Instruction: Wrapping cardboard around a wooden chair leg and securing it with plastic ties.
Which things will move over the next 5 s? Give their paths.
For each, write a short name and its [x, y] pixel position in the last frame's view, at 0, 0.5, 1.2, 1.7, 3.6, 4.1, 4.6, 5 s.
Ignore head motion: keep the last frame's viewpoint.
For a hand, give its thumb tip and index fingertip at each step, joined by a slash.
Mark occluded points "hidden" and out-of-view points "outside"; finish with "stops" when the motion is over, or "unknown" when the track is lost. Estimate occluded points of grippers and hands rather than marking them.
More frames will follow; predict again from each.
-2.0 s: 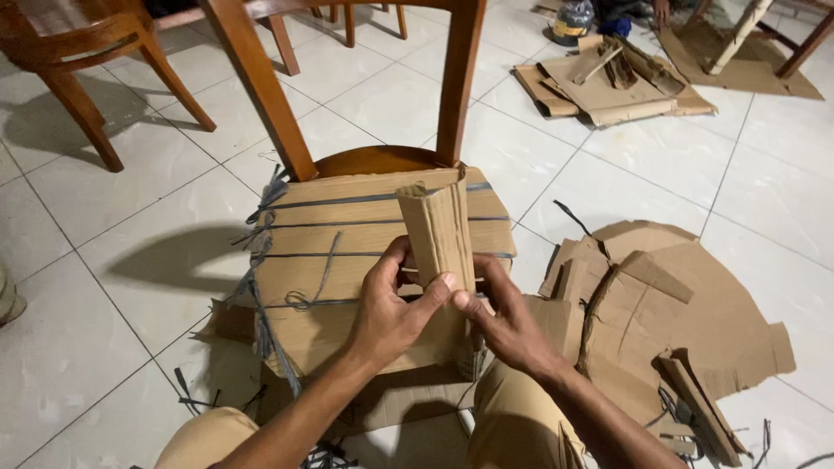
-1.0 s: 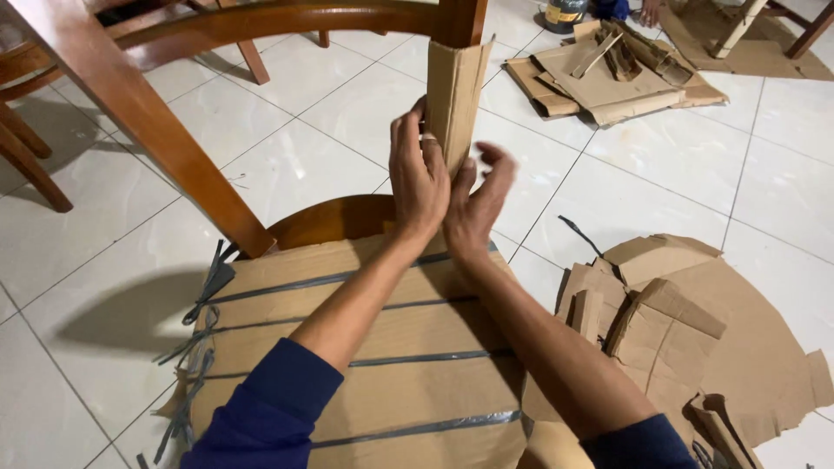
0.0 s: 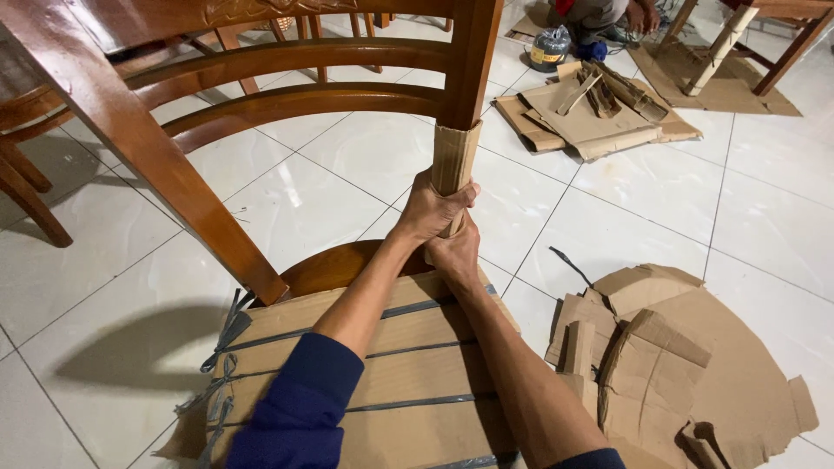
creased brown cardboard strip: [452, 180] [453, 189] [432, 218] [422, 233] hidden hidden hidden [463, 172]
left hand: [481, 192]/[469, 187] [470, 176]/[466, 184] unknown
right hand: [415, 228]/[434, 221] [414, 234]/[437, 208] [515, 353]/[525, 324] outside unknown

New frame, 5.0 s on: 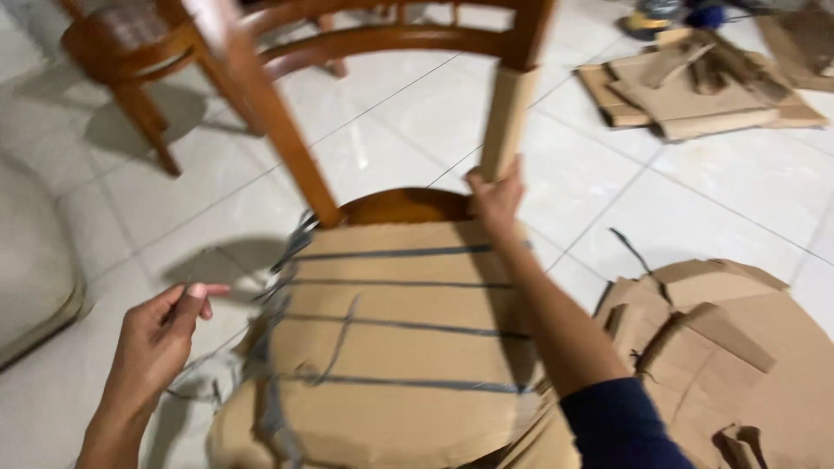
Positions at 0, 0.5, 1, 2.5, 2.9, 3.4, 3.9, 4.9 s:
creased brown cardboard strip: [503, 133] [487, 134] [493, 130] [478, 110] stops
dark grey plastic tie: [195, 358] [450, 116] hidden [501, 97] [477, 82] [475, 73] [499, 98] [510, 107]
left hand: [207, 293]/[217, 314] [433, 142]/[440, 144] [503, 132]/[501, 112] [465, 113]/[456, 119] [461, 100]/[458, 110] [455, 58]/[473, 71] [492, 83]/[472, 122] [442, 72]/[441, 85]
right hand: [472, 175]/[500, 152] [459, 174]/[489, 162] [461, 170]/[488, 161] [527, 84]/[515, 75] [492, 85]/[491, 75] [482, 96]/[475, 95] [497, 91]/[497, 88] [562, 103]/[542, 106]

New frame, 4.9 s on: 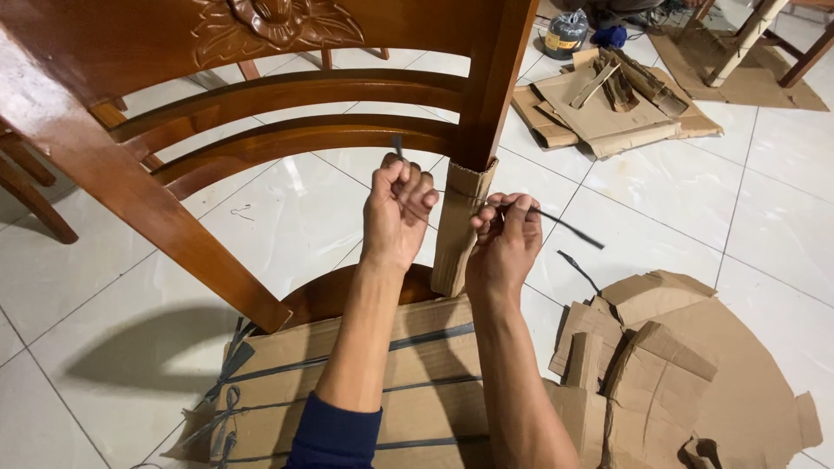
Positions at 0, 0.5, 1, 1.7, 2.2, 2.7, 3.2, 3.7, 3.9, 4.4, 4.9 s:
dark grey plastic tie: [480, 203] [472, 197] [473, 195] [499, 199] [461, 201] [464, 207] [469, 201] [479, 200] [474, 204] [472, 202] [474, 217]
left hand: [400, 165]/[400, 180] [405, 170]/[404, 183] [401, 165]/[401, 179] [491, 214]/[500, 205] [453, 208]/[470, 191] [461, 204]/[466, 197] [463, 204]/[464, 197] [471, 194]/[463, 205] [474, 193]/[465, 199] [447, 171]/[452, 181] [434, 213]/[415, 199]
right hand: [533, 198]/[513, 201] [495, 209]/[496, 188] [498, 201]/[490, 202] [468, 201]/[467, 209] [473, 214]/[468, 206] [477, 206]/[472, 206] [477, 202]/[483, 201] [484, 188]/[487, 193] [478, 191]/[481, 198] [490, 207]/[490, 207] [432, 231]/[473, 219]

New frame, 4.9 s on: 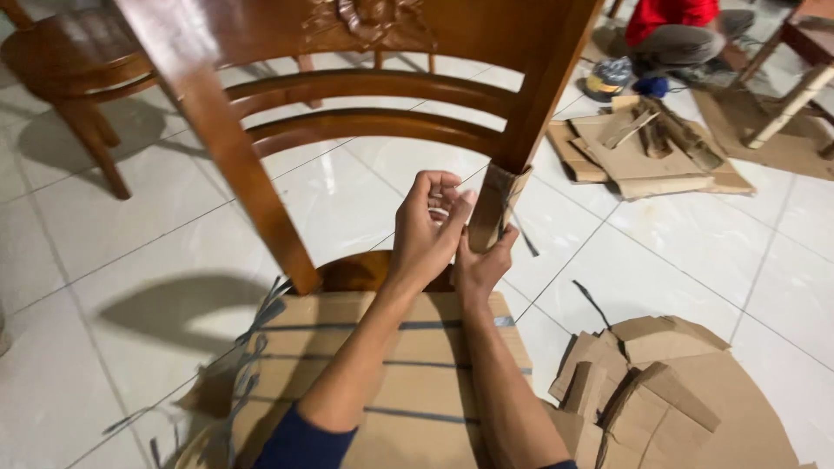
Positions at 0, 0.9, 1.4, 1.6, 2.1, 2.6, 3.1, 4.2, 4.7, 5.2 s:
creased brown cardboard strip: [493, 212] hidden hidden hidden [503, 207] [483, 229] stops
dark grey plastic tie: [146, 410] [146, 410] [160, 422] [159, 423] [126, 295] [479, 300] [507, 216] [516, 237] [505, 230] [473, 230]
left hand: [470, 201]/[455, 189] outside [220, 440]/[205, 441] [207, 438]/[190, 438] [87, 390]/[86, 387] [437, 342]/[452, 336] [456, 220]/[457, 211] [458, 232]/[460, 226] [468, 243]/[466, 241] [479, 253]/[481, 249]

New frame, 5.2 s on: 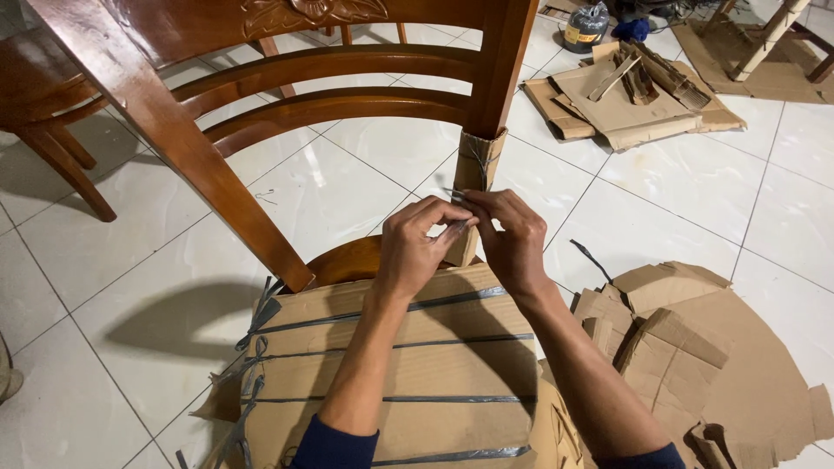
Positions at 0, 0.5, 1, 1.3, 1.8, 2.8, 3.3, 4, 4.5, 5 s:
dark grey plastic tie: [460, 199] [465, 211] [465, 217] [466, 196] [472, 190] [462, 188] [464, 186] [471, 190] stops
left hand: [470, 222]/[471, 218] [458, 208]/[472, 196] [461, 195]/[471, 198] [439, 188]/[442, 187] [415, 181]/[416, 184] [417, 185]/[418, 186] [470, 209]/[470, 200] [458, 197]/[461, 187] [461, 195]/[465, 186] [467, 205]/[467, 198]
right hand: [470, 202]/[464, 198] [475, 213]/[468, 211] [471, 203]/[462, 208] [503, 201]/[496, 205] [527, 180]/[517, 186] [487, 193]/[481, 191] [479, 188]/[476, 182] [483, 193]/[477, 199] [481, 187]/[478, 192] [485, 190]/[479, 180]

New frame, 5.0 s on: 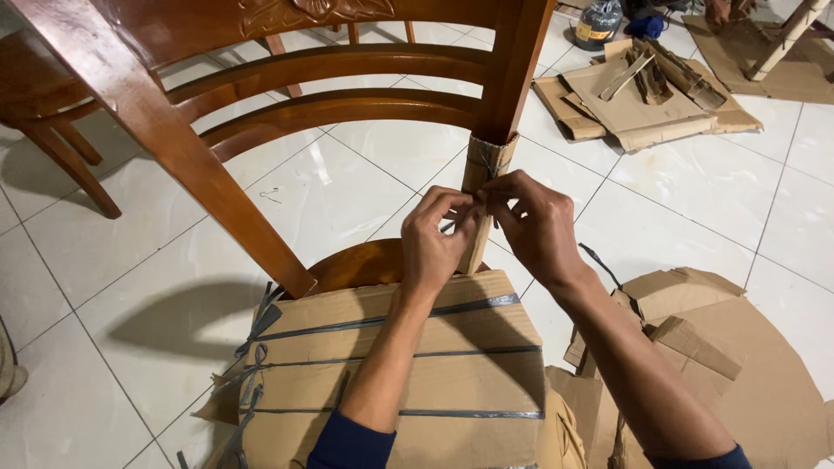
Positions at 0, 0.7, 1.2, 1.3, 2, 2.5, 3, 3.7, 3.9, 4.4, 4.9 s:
dark grey plastic tie: [476, 199] [484, 201] [487, 201] [480, 202] [485, 198] [485, 198] [491, 203] [490, 192] [486, 194] [492, 194] [484, 196]
left hand: [473, 212]/[473, 205] [475, 206]/[475, 203] [477, 203]/[485, 200] [479, 202]/[484, 198] [408, 181]/[429, 206] [409, 183]/[431, 204] [487, 224]/[495, 229] [473, 205]/[476, 197] [469, 202]/[474, 189] [479, 206]/[487, 196] [479, 205]/[478, 198]
right hand: [492, 197]/[486, 187] [497, 196]/[491, 195] [498, 205]/[494, 202] [491, 206]/[489, 193] [520, 193]/[515, 196] [498, 203]/[494, 197] [495, 197]/[493, 188] [495, 198]/[495, 197] [498, 200]/[492, 193] [500, 202]/[495, 192] [498, 192]/[490, 189]

